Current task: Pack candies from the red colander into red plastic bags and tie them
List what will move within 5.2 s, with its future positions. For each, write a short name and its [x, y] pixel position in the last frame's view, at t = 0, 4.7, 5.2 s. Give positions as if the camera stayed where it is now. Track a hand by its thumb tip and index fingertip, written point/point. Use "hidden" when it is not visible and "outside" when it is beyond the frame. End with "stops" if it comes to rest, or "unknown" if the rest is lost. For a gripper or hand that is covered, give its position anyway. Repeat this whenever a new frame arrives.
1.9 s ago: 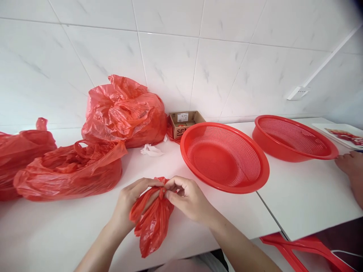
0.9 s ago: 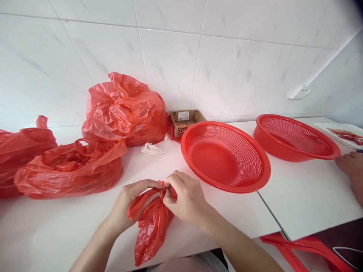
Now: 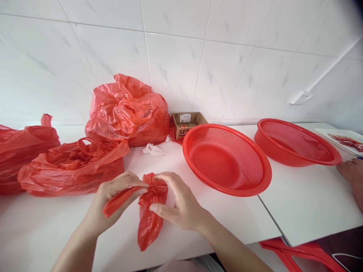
right hand: [155, 204]/[155, 185] [279, 190]/[269, 190] [267, 194]/[258, 192]

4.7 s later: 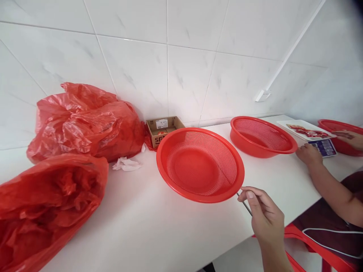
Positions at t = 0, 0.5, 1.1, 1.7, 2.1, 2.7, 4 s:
small red plastic bag: hidden hidden [108, 243] [154, 228] [152, 238] [158, 228] [129, 221]
large open red bag of plastic bags: [48, 208] [48, 208] [48, 208] [48, 208] [48, 208] [48, 208] outside
right hand: [248, 192]/[241, 191] [239, 197]/[232, 195] [180, 217]/[177, 222] [165, 234]/[156, 218] [204, 216]/[199, 210] [206, 228]/[196, 222] [78, 209]/[77, 210]

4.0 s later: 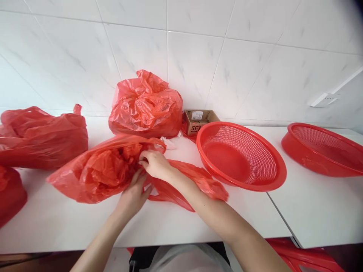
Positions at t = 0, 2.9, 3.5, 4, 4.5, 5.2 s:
small red plastic bag: [187, 184] [187, 184] [187, 184] [187, 184] [187, 184] [184, 165]
large open red bag of plastic bags: [105, 169] [102, 161] stops
red plastic colander: [240, 156] [304, 105] [304, 147] stops
red plastic colander: [324, 150] [324, 150] [262, 148] [240, 158] [243, 151] [241, 152]
left hand: [149, 183]/[151, 173] [301, 177]/[295, 159] unknown
right hand: [140, 162]/[139, 163] [333, 142]/[335, 137] [289, 195]/[270, 184] [247, 187]/[236, 177] [237, 174]/[232, 167] [231, 175]/[228, 169]

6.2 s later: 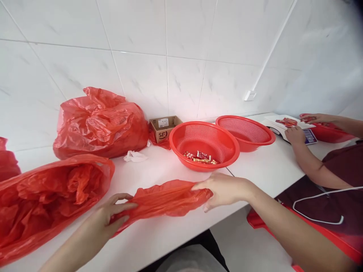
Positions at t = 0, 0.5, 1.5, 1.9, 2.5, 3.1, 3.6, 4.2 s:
small red plastic bag: [167, 199] [167, 199] [168, 197] [168, 193] stops
red candy packet with white ends: hidden [198, 154] [174, 188] stops
red candy packet with green dot: hidden hidden hidden hidden [173, 158] [158, 188] stops
red and gold snack packet: [201, 160] [201, 160] [201, 160] hidden hidden hidden hidden [183, 142]
right hand: [205, 214]/[193, 195] [201, 159]/[198, 153] [177, 177]/[170, 172] unknown

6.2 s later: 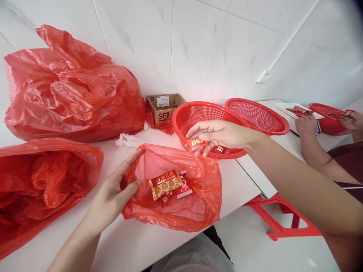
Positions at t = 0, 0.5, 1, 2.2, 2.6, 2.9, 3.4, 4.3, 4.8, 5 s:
small red plastic bag: [173, 189] [172, 189] [172, 189] [171, 197] [172, 199] [174, 198] [175, 198] [168, 208] [169, 214] [167, 189]
red plastic colander: [212, 128] [212, 128] [212, 128] [213, 140] [212, 139] [237, 125] stops
small red candy with gold lettering: [197, 143] [165, 214] [165, 214] [165, 214] [165, 214] [165, 214] [165, 214] [165, 214] [165, 214] hidden
shiny red and gold candy packet: [220, 150] [221, 149] [214, 137] [182, 193] [182, 193] [182, 193] [182, 193] [182, 193] [182, 193] hidden
small dark red candy packet: hidden hidden hidden hidden [207, 168] [202, 159] [196, 158] [167, 233] [167, 233] hidden
left hand: [144, 179]/[139, 151] [145, 178]/[141, 151] [144, 176]/[142, 151] [143, 176]/[140, 154] [148, 178]/[142, 154] [148, 174]/[143, 152] [145, 176]/[142, 153] [132, 216]/[110, 179] unknown
right hand: [196, 139]/[188, 139] [220, 155]/[213, 146] [213, 131]/[208, 128] [213, 172]/[207, 173] [208, 170]/[204, 175] [205, 166]/[197, 165] [186, 164]/[184, 155] [223, 179]/[215, 169] [216, 184]/[208, 189] [242, 126]/[235, 124]

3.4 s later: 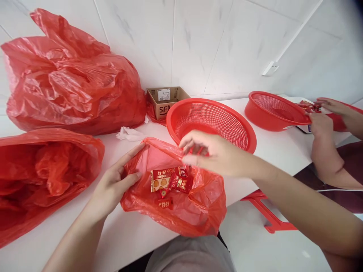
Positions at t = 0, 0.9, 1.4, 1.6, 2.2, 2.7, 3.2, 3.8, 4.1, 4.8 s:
small red plastic bag: [174, 189] [167, 198] [169, 204] [166, 179] [177, 150] [182, 170] [187, 169] [172, 175] [183, 165] [175, 195]
small dark red candy packet: [196, 150] [166, 221] [166, 221] hidden hidden hidden hidden hidden hidden hidden
left hand: [144, 167]/[142, 145] [132, 205]/[109, 170] unknown
right hand: [185, 156]/[183, 147] [222, 171]/[214, 161] [215, 176]/[207, 182] [244, 117]/[237, 115] [256, 68]/[254, 59] [188, 89]/[174, 74] [209, 116]/[203, 106] [191, 122]/[189, 133] [184, 121]/[185, 129] [183, 159]/[176, 161]

